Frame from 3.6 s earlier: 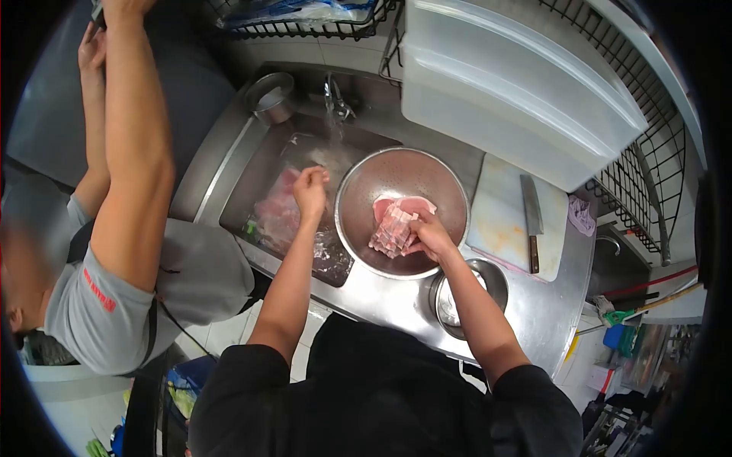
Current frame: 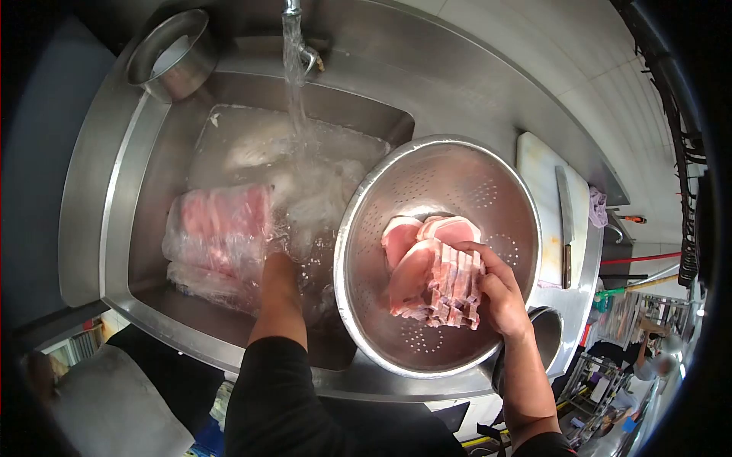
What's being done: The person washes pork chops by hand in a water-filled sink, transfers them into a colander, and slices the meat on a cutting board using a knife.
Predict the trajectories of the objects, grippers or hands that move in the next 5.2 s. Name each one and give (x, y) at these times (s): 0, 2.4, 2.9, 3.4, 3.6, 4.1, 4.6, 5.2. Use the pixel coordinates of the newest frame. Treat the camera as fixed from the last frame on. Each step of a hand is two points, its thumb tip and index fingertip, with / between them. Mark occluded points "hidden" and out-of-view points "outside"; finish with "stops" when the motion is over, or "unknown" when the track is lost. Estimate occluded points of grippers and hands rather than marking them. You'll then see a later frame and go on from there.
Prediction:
stack of raw pork chops: (437, 283) (436, 284) (435, 284) (437, 282) (436, 282) (431, 282) (453, 295) (451, 295)
empty clear plastic bag: (320, 206) hidden hidden hidden (324, 173) (297, 170) (244, 259) (182, 266)
right hand: (479, 280)/(459, 247) (478, 279)/(456, 245) (479, 281)/(458, 245) (478, 278)/(458, 243) (477, 279)/(458, 244) (475, 284)/(470, 255) (506, 316)/(520, 284) (252, 256)/(249, 227)

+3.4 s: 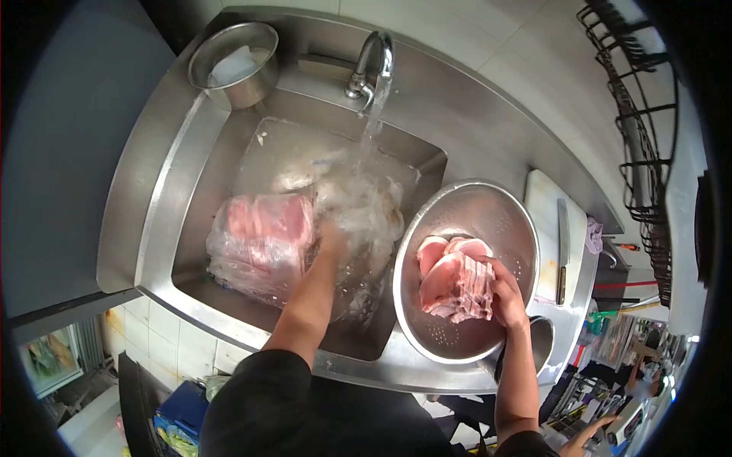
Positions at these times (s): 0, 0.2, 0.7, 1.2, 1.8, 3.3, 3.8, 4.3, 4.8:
stack of raw pork chops: (457, 287) (457, 287) (453, 287) (472, 295) (471, 294) (471, 294) (471, 294) (471, 294) (480, 294)
empty clear plastic bag: hidden (360, 193) (347, 189) (342, 254) (291, 255) (374, 208) (615, 371) (566, 357) hidden
right hand: (490, 284)/(476, 257) (489, 284)/(476, 258) (488, 288)/(484, 267) (511, 311)/(521, 287) (339, 253)/(333, 231) (447, 255)/(426, 207) (624, 372)/(627, 362) (581, 359)/(575, 353) (580, 326)/(576, 320)

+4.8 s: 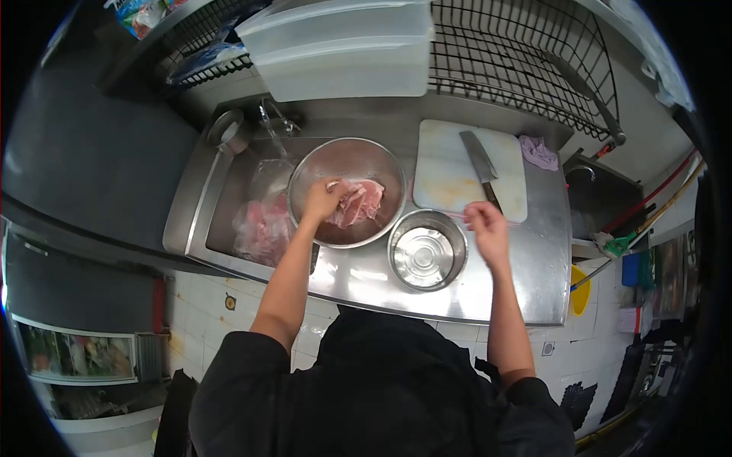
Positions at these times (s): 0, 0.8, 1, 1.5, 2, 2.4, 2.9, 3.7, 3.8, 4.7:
stack of raw pork chops: (352, 205) (336, 196) (336, 196) (337, 188) (265, 148) (272, 148) stops
left hand: (341, 183)/(336, 178) (304, 134)/(310, 136) (304, 144)/(312, 145) (302, 165)/(304, 154) (267, 140)/(274, 133) (273, 143)/(276, 135) (271, 144)/(274, 134) stops
right hand: (469, 208)/(467, 206) (326, 202)/(358, 175) (327, 195)/(358, 180) (349, 175)/(356, 168) (271, 130)/(282, 128) (279, 134)/(285, 133) (279, 138)/(282, 133) (278, 135)/(285, 127) (280, 136)/(286, 127) (281, 136)/(285, 133)

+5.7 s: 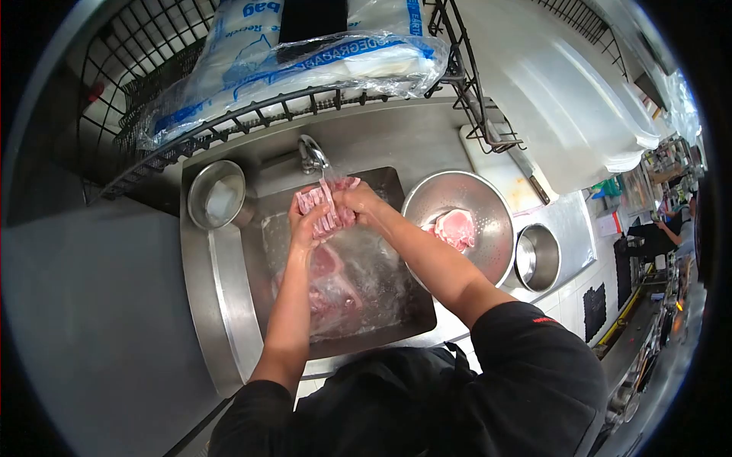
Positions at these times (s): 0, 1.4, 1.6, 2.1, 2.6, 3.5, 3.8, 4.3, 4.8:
left hand: (325, 203)/(315, 186) (297, 193)/(311, 176) (300, 193)/(314, 176) (300, 188)/(317, 171) (312, 182)/(325, 168) (308, 177)/(323, 174) (312, 182)/(325, 177) (312, 189)/(315, 178) (332, 201)/(307, 170)
right hand: (329, 193)/(327, 187) (328, 206)/(329, 170) (330, 206)/(330, 172) (328, 204)/(331, 180) (333, 200)/(333, 185) (334, 192)/(333, 173) (339, 194)/(336, 179) (336, 200)/(334, 181) (333, 182)/(329, 173)

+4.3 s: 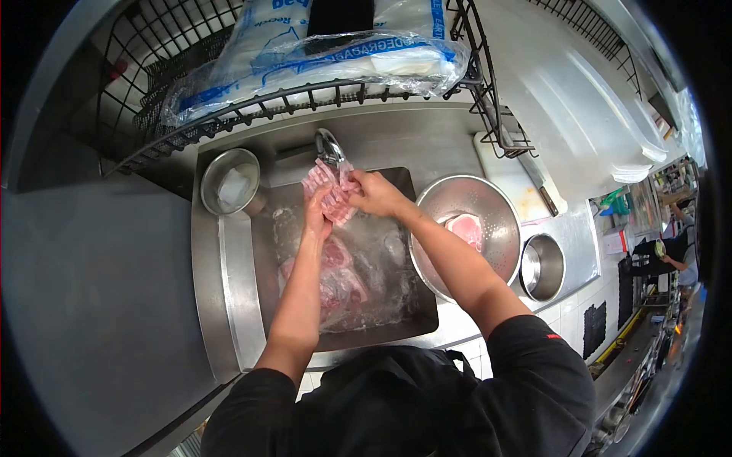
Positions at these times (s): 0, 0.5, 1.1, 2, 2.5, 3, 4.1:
stack of raw pork chops: (331, 191) (341, 193) (346, 199) (343, 188) (356, 186) (405, 174) (528, 198)
empty steel pot: (542, 266) (542, 266) (542, 266) (542, 266) (542, 266) (537, 266) (592, 256)
kitchen knife with wooden handle: (538, 183) (538, 183) (538, 183) (538, 183) (538, 183) (538, 183) (553, 167)
left hand: (327, 183)/(330, 172) (346, 195)/(323, 164) (325, 183)/(341, 176) (331, 180)/(342, 175) (348, 171)/(358, 166) (391, 155)/(407, 150) (534, 180)/(516, 183)
right hand: (350, 195)/(348, 176) (348, 177)/(345, 169) (353, 180)/(352, 168) (355, 188)/(353, 176) (368, 195)/(374, 173) (545, 248)/(551, 229) (552, 192)/(552, 194)

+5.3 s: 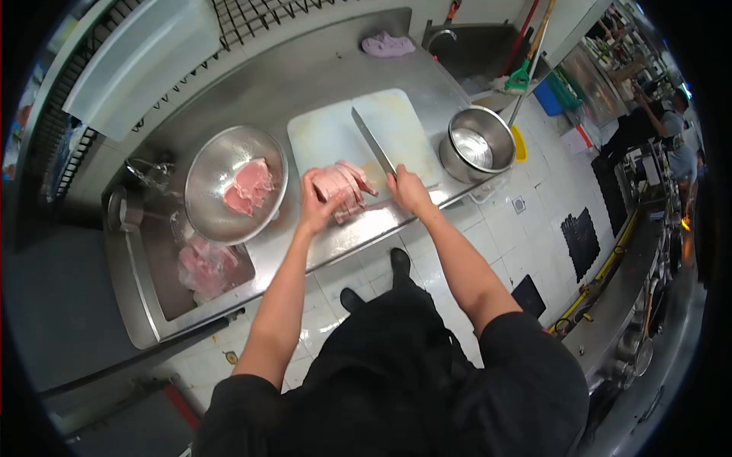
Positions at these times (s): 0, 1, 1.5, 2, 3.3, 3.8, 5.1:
kitchen knife with wooden handle: (376, 147) (349, 195) (342, 190) (344, 187) (341, 190) (368, 168) (356, 186)
single raw pork chop: hidden hidden hidden hidden (362, 182) (377, 151) (373, 151)
left hand: (340, 190)/(319, 170) (337, 184)/(333, 179) (339, 188)/(334, 180) (337, 183)/(334, 180) (333, 186)/(331, 185) (330, 188)/(322, 184) (339, 175)/(330, 177)
right hand: (388, 171)/(398, 171) (382, 230)/(387, 221) (373, 225)/(377, 216) (376, 218)/(376, 212) (374, 216)/(372, 209) (391, 193)/(393, 189) (388, 228)/(389, 220)

